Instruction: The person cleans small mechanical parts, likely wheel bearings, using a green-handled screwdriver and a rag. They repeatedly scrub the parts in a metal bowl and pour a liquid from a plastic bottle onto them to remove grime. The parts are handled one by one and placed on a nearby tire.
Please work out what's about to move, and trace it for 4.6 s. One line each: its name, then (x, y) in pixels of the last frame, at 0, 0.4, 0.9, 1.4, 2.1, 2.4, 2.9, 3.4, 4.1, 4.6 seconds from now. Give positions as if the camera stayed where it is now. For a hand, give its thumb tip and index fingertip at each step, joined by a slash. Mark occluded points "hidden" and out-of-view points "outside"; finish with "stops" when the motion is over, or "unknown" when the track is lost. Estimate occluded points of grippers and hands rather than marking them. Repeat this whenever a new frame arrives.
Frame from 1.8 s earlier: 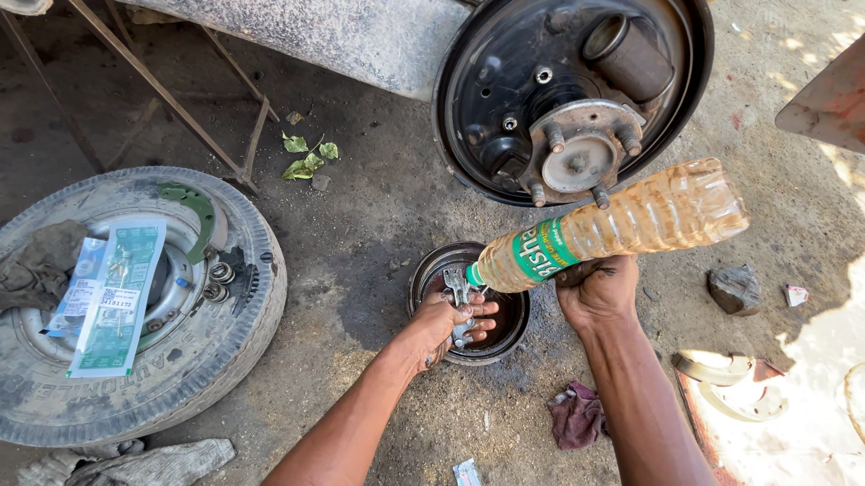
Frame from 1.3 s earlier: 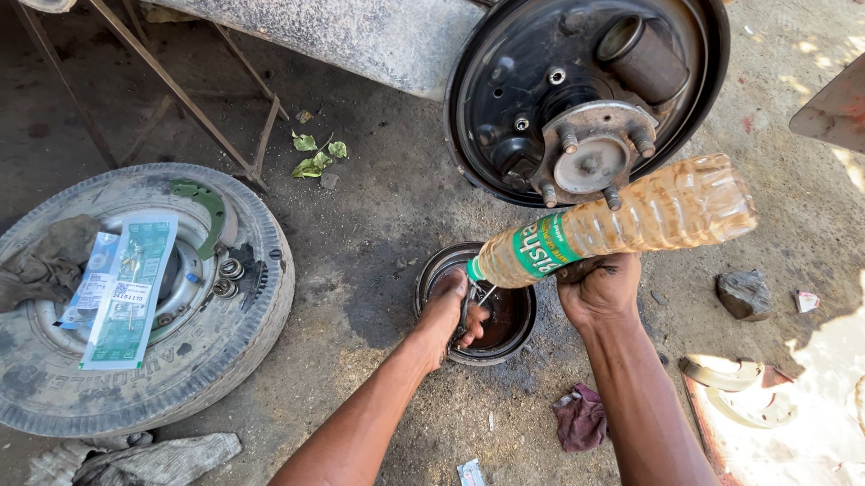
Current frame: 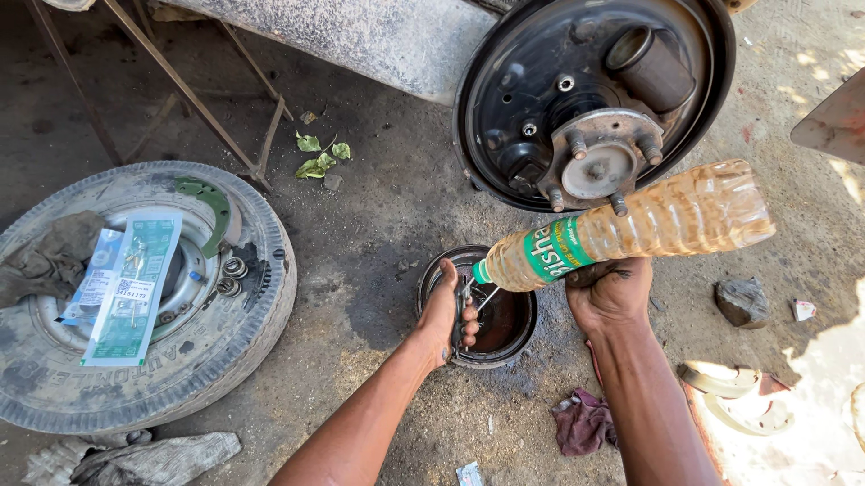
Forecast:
plastic bottle with green label: (624, 231) (617, 239) (600, 250) (600, 252) (623, 225) (611, 234) (615, 227) (601, 237) (622, 229) (609, 228)
metal brake adjuster lever: (459, 313) (458, 316) (448, 293) (446, 297) (472, 301) (467, 299) (461, 304) (458, 305) (477, 292) (473, 296)
left hand: (448, 265)/(464, 302) (454, 275)/(471, 281) (442, 274)/(447, 273) (431, 272)/(449, 282) (478, 304)/(487, 289) (468, 282)/(477, 296) (455, 264)/(472, 297) (456, 277)/(470, 291) (493, 282)/(493, 262) (487, 270)/(498, 283)
right hand: (611, 228)/(604, 220) (605, 231)/(600, 235) (595, 244)/(587, 247) (593, 242)/(590, 245) (612, 222)/(605, 214) (602, 225)/(600, 223) (604, 222)/(596, 217) (587, 230)/(580, 229) (615, 225)/(607, 222) (605, 216)/(599, 216)

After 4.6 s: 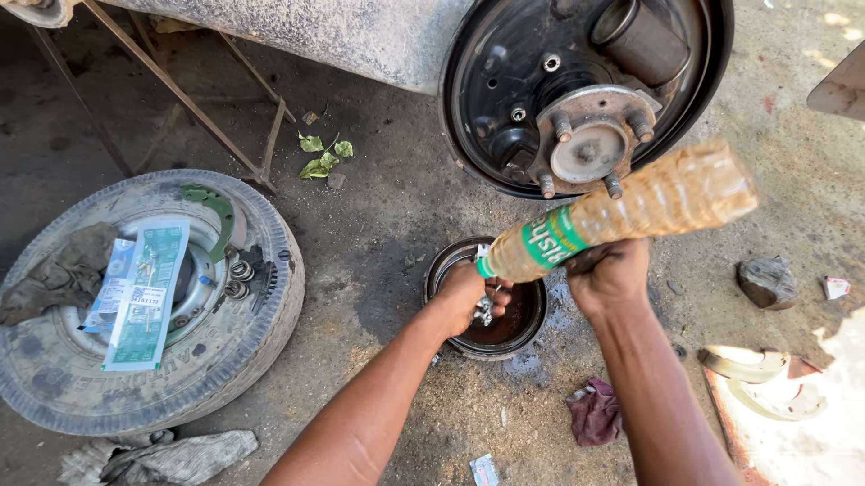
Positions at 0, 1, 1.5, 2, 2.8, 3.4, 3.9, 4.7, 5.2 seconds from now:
plastic bottle with green label: (616, 216) (614, 234) (604, 235) (536, 238) (517, 252) (549, 239) (562, 226) (610, 225) (608, 234)
metal brake adjuster lever: (482, 290) (481, 268) (479, 264) (392, 279) (225, 285) (202, 317) stops
left hand: (494, 264)/(506, 277) (480, 267)/(484, 263) (473, 274)/(471, 276) (387, 301)/(382, 283) (202, 308)/(203, 284) (463, 299)/(472, 288) (472, 303)/(480, 289) (467, 301)/(479, 280) (482, 283)/(487, 265)
right hand: (612, 203)/(605, 204) (626, 240)/(615, 230) (634, 238)/(603, 234) (571, 234)/(536, 248) (547, 240)/(523, 250) (580, 226)/(545, 228) (592, 214)/(565, 223) (644, 220)/(620, 227) (640, 226)/(615, 232)

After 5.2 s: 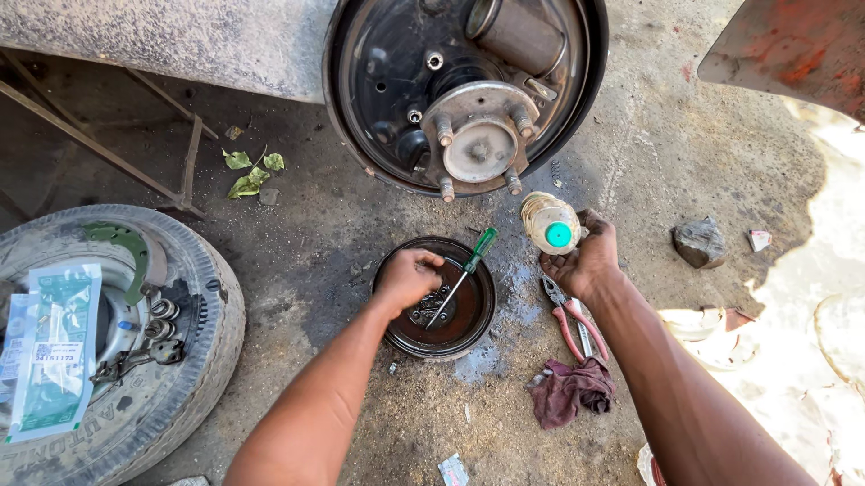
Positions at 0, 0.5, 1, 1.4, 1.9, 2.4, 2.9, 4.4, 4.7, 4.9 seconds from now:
plastic bottle with green label: (551, 223) (551, 226) (553, 230) (554, 231) (568, 210) (573, 207) (575, 211) (573, 205) (582, 200) (553, 205)
bunch of small dark metal parts: (431, 296) (436, 307) hidden hidden hidden hidden hidden (452, 253) (441, 276) (439, 287)
left hand: (437, 284)/(441, 265) (429, 303)/(432, 299) (418, 309)/(418, 304) (434, 275)/(426, 277) (470, 213)/(461, 216) (487, 235)/(477, 214) (472, 238)/(472, 229) (462, 232)/(464, 230) (443, 255)/(452, 262) (434, 267)/(445, 268)
right hand: (581, 211)/(558, 220) (579, 217)/(558, 223) (583, 220)/(560, 227) (585, 222)/(561, 228) (600, 206)/(575, 213) (602, 200)/(582, 209) (605, 204)/(583, 213) (585, 203)/(575, 208) (575, 210)/(578, 199) (547, 199)/(542, 194)

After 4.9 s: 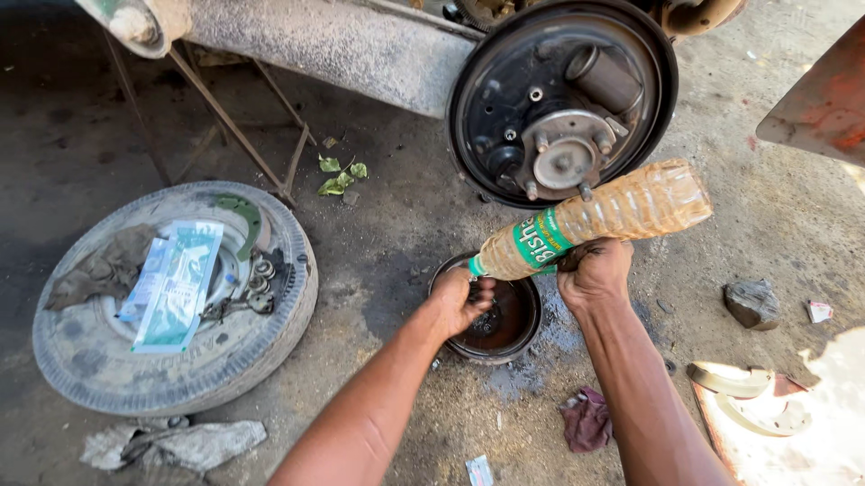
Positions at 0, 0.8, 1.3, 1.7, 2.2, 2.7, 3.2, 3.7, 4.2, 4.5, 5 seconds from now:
plastic bottle with green label: (592, 221) (576, 221) (564, 228) (564, 229) (572, 223) (577, 220) (573, 228) (569, 224) (567, 221) (565, 222) (576, 224)
bunch of small dark metal parts: (477, 290) (450, 285) (451, 287) (462, 300) (460, 285) (454, 290) (453, 290) (462, 293) (456, 287) (461, 293) (452, 281)
left hand: (473, 272)/(483, 274) (436, 266)/(453, 262) (437, 275)/(451, 274) (449, 272)/(458, 266) (457, 274)/(462, 266) (455, 278)/(460, 267) (448, 271)/(462, 265) (459, 275)/(467, 270) (455, 270)/(460, 263) (456, 268)/(468, 266) (452, 263)/(456, 258)
right hand: (587, 216)/(583, 211) (576, 212)/(584, 199) (568, 214)/(568, 206) (569, 215)/(567, 210) (572, 209)/(573, 199) (583, 209)/(580, 198) (582, 214)/(576, 205) (572, 216)/(570, 210) (569, 219)/(569, 216) (570, 216)/(567, 215) (577, 225)/(578, 224)

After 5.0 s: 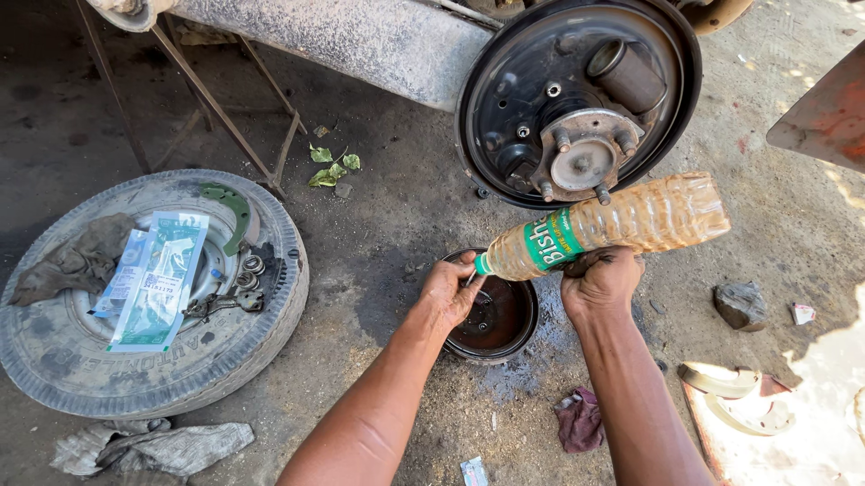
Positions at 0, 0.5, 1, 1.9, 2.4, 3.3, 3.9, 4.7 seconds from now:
plastic bottle with green label: (603, 229) (603, 230) (600, 253) (561, 247) (486, 232) (457, 238) (580, 260) (627, 260)
green-handled screwdriver: hidden hidden (492, 276) (492, 276) (492, 276) (492, 276) (518, 281) (629, 402)
bunch of small dark metal parts: (466, 279) (484, 286) (476, 270) (483, 277) (338, 281) (227, 311) (215, 321) (215, 321)
left hand: (469, 262)/(473, 257) (479, 275)/(492, 282) (485, 263)/(486, 268) (489, 279)/(485, 273) (331, 287)/(339, 265) (241, 319)/(224, 287) (483, 316)/(480, 286) (543, 326)/(544, 326)
right hand: (603, 231)/(605, 230) (593, 246)/(604, 233) (641, 256)/(616, 241) (590, 255)/(564, 260) (515, 231)/(495, 237) (487, 231)/(470, 237) (615, 258)/(584, 262) (668, 266)/(634, 262)

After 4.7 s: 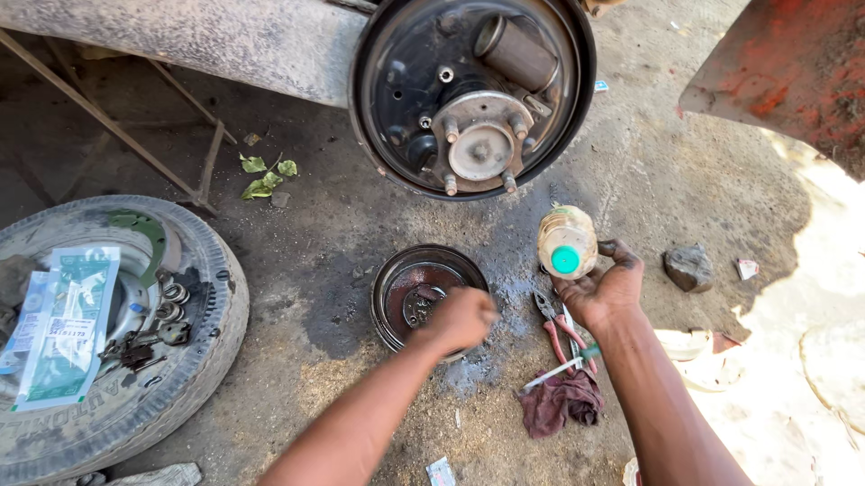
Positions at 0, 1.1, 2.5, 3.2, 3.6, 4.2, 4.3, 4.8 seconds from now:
plastic bottle with green label: (566, 242) (561, 228) (544, 244) (544, 258) (551, 254) (549, 237) (570, 231) (535, 241)
round dark metal bowl (brake drum): (430, 301) (430, 301) (430, 301) (430, 301) (420, 309) (453, 319) (453, 311) (453, 309)
small reddish-brown scrubbing scrap: (428, 293) (441, 294) (415, 294) (332, 319) (329, 328) (324, 344) stops
left hand: (493, 318)/(495, 317) (440, 290)/(446, 293) (423, 297)/(424, 274) (310, 339)/(331, 323) (357, 302)/(349, 288) (433, 305)/(420, 293) (431, 308)/(416, 296) (424, 288)/(419, 289)
right hand: (604, 244)/(575, 243) (565, 217)/(568, 216) (548, 246)/(550, 234) (557, 248)/(549, 236) (558, 249)/(558, 238) (565, 230)/(560, 225) (585, 219)/(578, 220) (556, 224)/(549, 222)

